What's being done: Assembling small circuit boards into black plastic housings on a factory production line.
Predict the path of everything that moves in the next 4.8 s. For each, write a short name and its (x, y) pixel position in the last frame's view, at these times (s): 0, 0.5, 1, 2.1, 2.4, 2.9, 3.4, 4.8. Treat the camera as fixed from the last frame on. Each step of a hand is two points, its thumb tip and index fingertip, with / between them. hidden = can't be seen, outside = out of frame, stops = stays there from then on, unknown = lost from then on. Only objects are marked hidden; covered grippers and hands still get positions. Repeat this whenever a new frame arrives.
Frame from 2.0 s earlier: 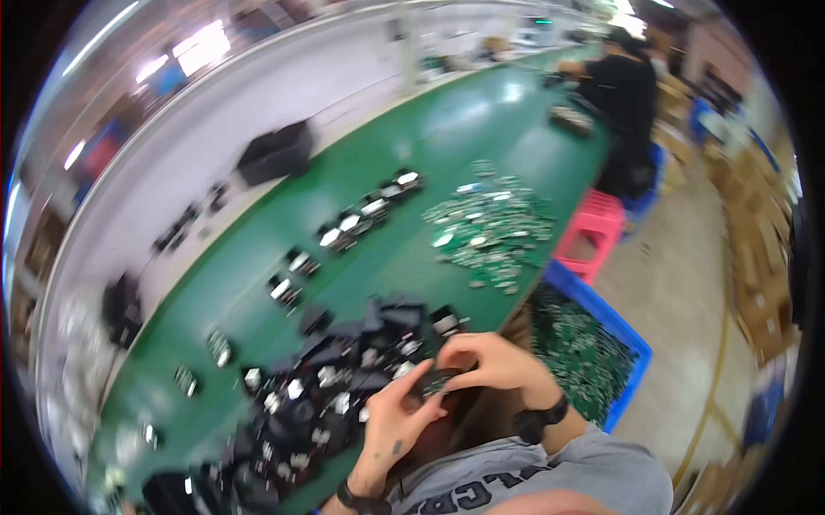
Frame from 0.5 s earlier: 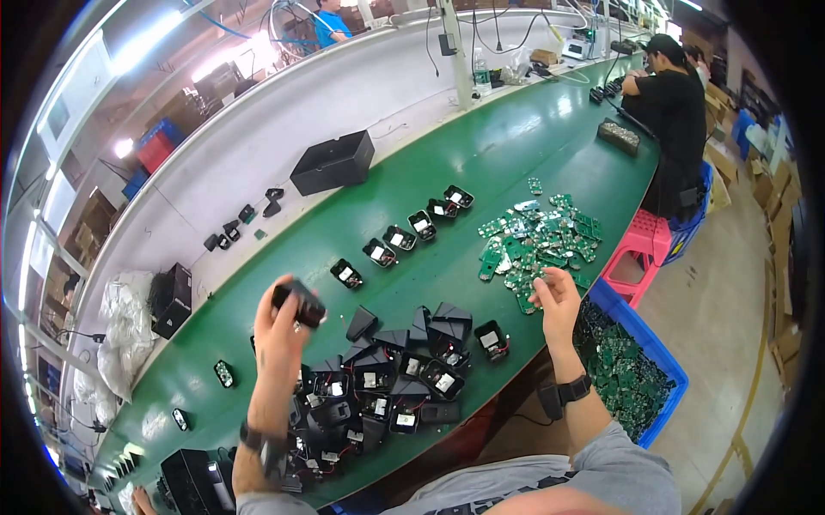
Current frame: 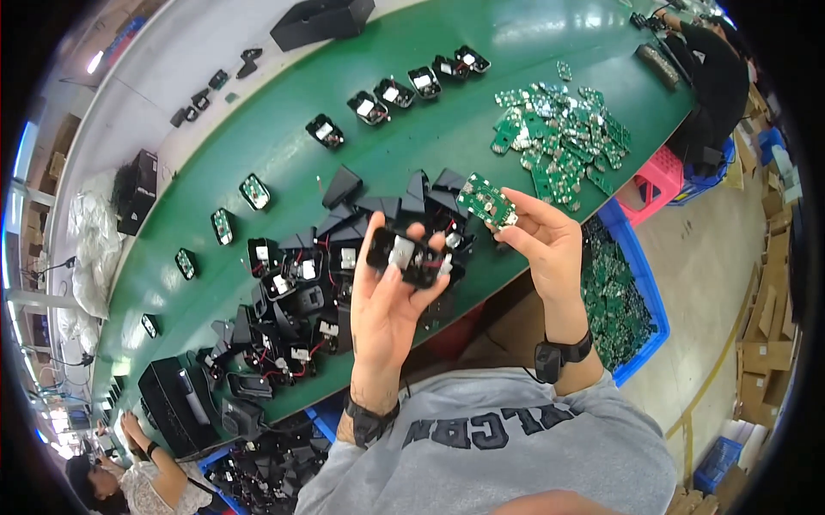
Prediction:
black plastic housing: (405, 257) (430, 265) (442, 262) (424, 268) (449, 264) (471, 242) (478, 251) (459, 286)
green circuit board: (487, 202) (478, 246) (440, 260) (422, 266) (448, 264) (469, 244) (485, 256) hidden
left hand: (394, 267)/(379, 217) (419, 276)/(398, 232) (441, 276)/(409, 225) (439, 282)/(408, 229) (470, 280)/(445, 233) (465, 259)/(444, 224) (483, 274)/(460, 238) (467, 314)/(449, 292)
right hand: (504, 233)/(503, 188) (500, 279)/(486, 237) (468, 289)/(465, 260) (460, 302)/(465, 264) (476, 273)/(476, 273) (501, 256)/(506, 256) (504, 271)/(512, 267) (480, 306)/(498, 295)

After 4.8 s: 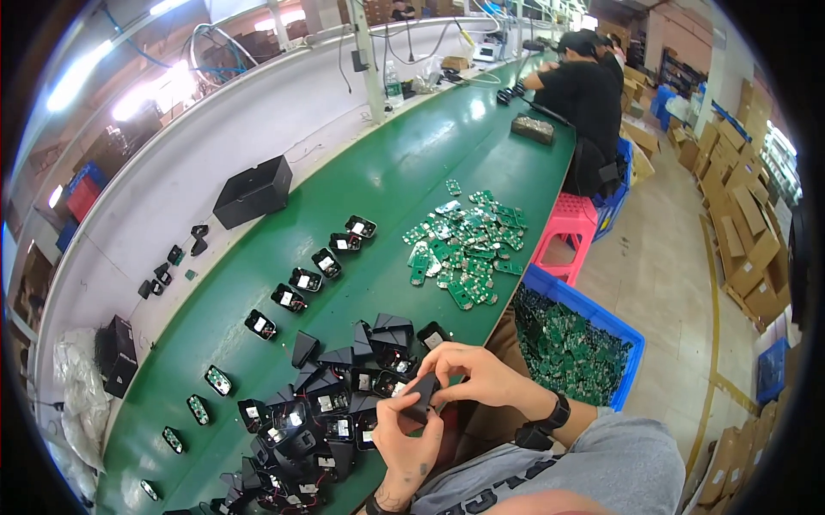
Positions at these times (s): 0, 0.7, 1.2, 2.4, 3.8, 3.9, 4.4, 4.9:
black plastic housing: (419, 395) (433, 432) (412, 402) (408, 376) (235, 370) stops
green circuit board: hidden (430, 428) (417, 401) (407, 376) hidden hidden (238, 369) (238, 369)
black plastic housing: (262, 326) (262, 326) (262, 326) (262, 326) (254, 340) (248, 341) (374, 390) (378, 378)
left hand: (431, 412)/(409, 400) (415, 429)/(424, 413) (420, 408)/(397, 391) (408, 390)/(383, 375) (251, 337)/(237, 327) (247, 336)/(234, 324) (372, 399)/(366, 370) (376, 388)/(371, 363)
right hand: (438, 402)/(449, 389) (455, 432)/(444, 432) (430, 403)/(433, 395) (435, 414)/(415, 374) (425, 275)/(427, 251) (421, 281)/(420, 262) (450, 297)/(444, 274) (449, 309)/(432, 296)

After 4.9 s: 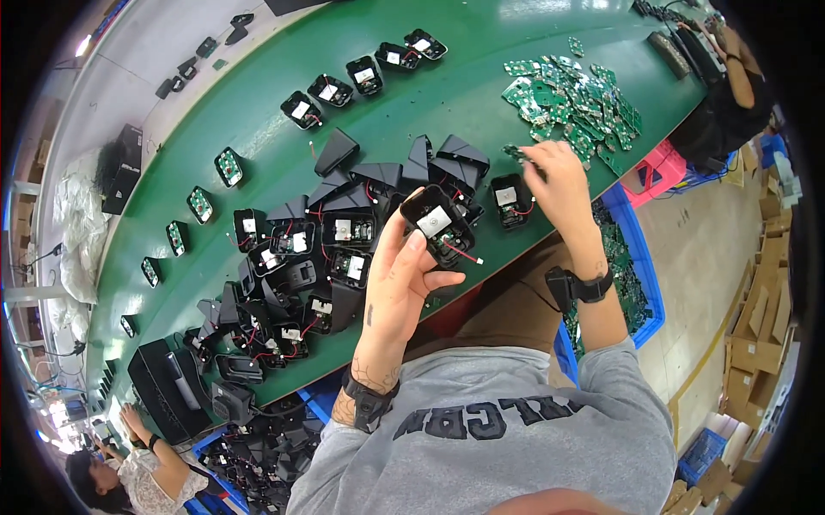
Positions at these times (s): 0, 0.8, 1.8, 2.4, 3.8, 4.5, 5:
black plastic housing: (437, 225) (461, 228) (474, 238) (479, 245) (491, 255) (497, 255) (494, 261)
green circuit board: (520, 154) (517, 281) (548, 267) (524, 281) (492, 255) (497, 256) (493, 263)
left hand: (417, 232)/(420, 194) (437, 228)/(446, 199) (449, 236)/(459, 204) (458, 245)/(464, 210) (496, 287)/(470, 210) (489, 285)/(472, 217) (485, 281)/(476, 228)
right hand: (531, 166)/(518, 142) (532, 258)/(542, 240) (559, 243)/(557, 232) (537, 261)/(544, 243) (508, 244)/(515, 205) (502, 250)/(494, 213) (496, 258)/(489, 221)

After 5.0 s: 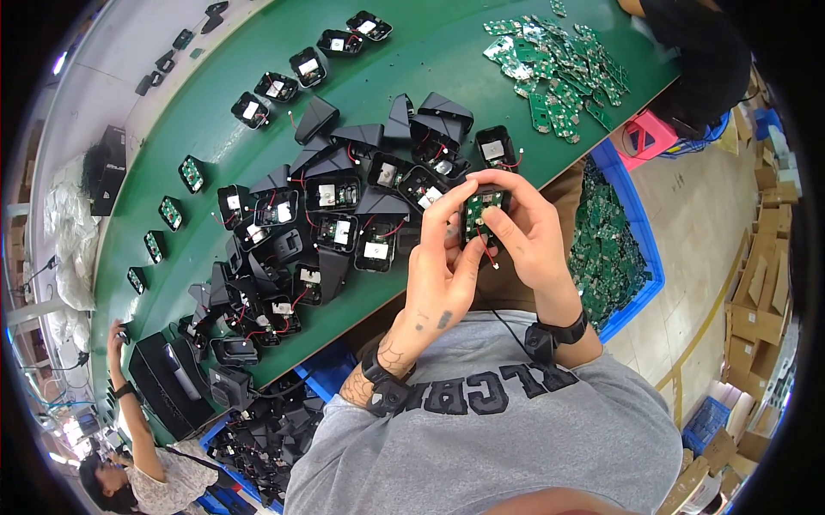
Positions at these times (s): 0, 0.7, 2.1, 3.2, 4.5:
black plastic housing: (485, 218) (484, 210) (461, 211) (465, 228) (455, 234)
green circuit board: (483, 218) (482, 208) (461, 210) (477, 226) (463, 231)
left hand: (477, 238)/(462, 181) (480, 245)/(458, 186) (459, 222)/(443, 177) (472, 240)/(463, 192) (464, 248)/(449, 207)
right hand: (486, 212)/(476, 175) (482, 208)/(472, 170) (489, 215)/(496, 213) (495, 239)/(501, 231) (477, 243)/(493, 229)

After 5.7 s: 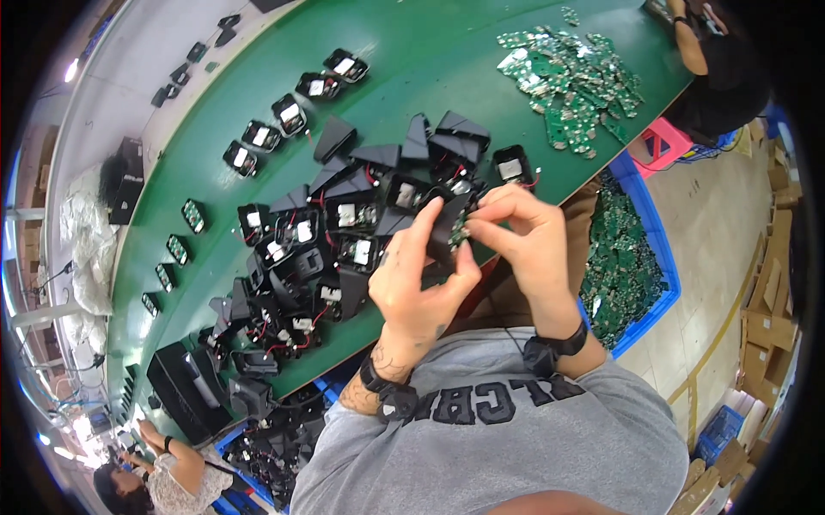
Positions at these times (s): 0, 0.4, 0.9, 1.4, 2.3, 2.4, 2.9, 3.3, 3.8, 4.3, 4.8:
black plastic housing: (451, 228) (425, 207) (218, 215) (232, 206) hidden hidden hidden hidden hidden hidden hidden
green circuit board: (460, 228) (423, 206) (219, 216) hidden hidden hidden hidden hidden hidden hidden hidden
black plastic housing: (241, 160) (241, 160) (241, 160) (229, 163) (451, 248) (451, 249) (449, 245) (470, 259) (483, 255) (500, 268) (489, 275)
green circuit board: hidden hidden (584, 146) (589, 146) (490, 309) (487, 311) (475, 288) (486, 262) (481, 254) (498, 269) (488, 276)
left hand: (459, 246)/(434, 198) (423, 218)/(412, 179) (206, 213)/(209, 190) (230, 155)/(218, 151) (454, 244)/(448, 200) (454, 244)/(448, 201) (452, 247)/(444, 201) (472, 278)/(457, 201) (492, 286)/(454, 197) (491, 303)/(482, 221) (482, 300)/(485, 245)
right hand: (472, 231)/(476, 223) (478, 248)/(452, 222) (568, 141)/(579, 128) (585, 148)/(593, 135) (503, 298)/(508, 277) (500, 298)/(505, 278) (491, 280)/(490, 263) (496, 245)/(493, 225) (485, 249)/(492, 219) (486, 279)/(478, 223) (476, 284)/(474, 231)

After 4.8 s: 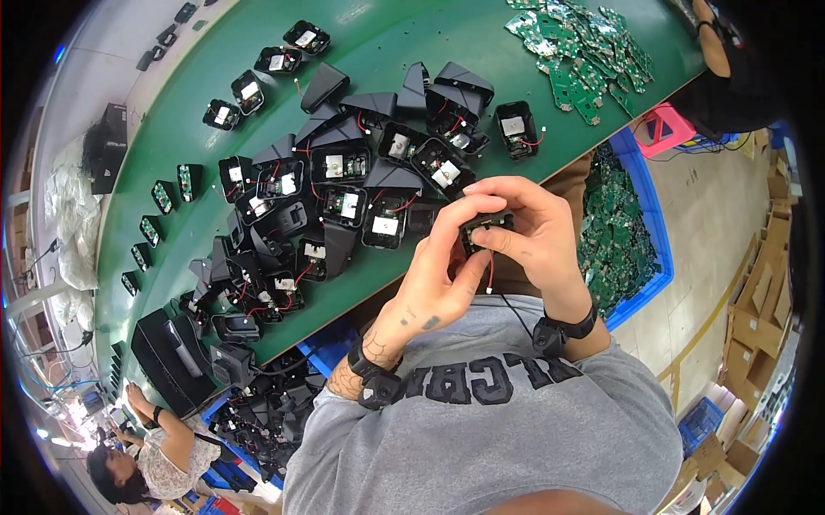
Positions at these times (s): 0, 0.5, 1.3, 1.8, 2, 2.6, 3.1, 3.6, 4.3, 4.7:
black plastic housing: (487, 236) (460, 200) (487, 217) (473, 209) (473, 214) (461, 215) (466, 215) (459, 209) (472, 223) (459, 201)
green circuit board: (486, 236) (458, 199) (485, 217) (471, 208) (470, 213) (472, 219) (480, 220) (476, 221) (470, 223) (472, 200)
left hand: (477, 262)/(483, 203) (484, 228)/(443, 150) (483, 236)/(468, 185) (459, 220)/(453, 178) (462, 225)/(458, 184) (469, 233)/(450, 184) (475, 236)/(458, 185) (473, 228)/(456, 180) (446, 221)/(473, 202) (465, 221)/(453, 172)
right hand: (473, 243)/(472, 186) (501, 226)/(503, 188) (512, 193)/(507, 180) (503, 216)/(495, 203) (501, 219)/(494, 209) (498, 225)/(506, 222) (502, 231)/(512, 225) (499, 216)/(508, 202) (504, 234)/(501, 223) (488, 206)/(494, 197)

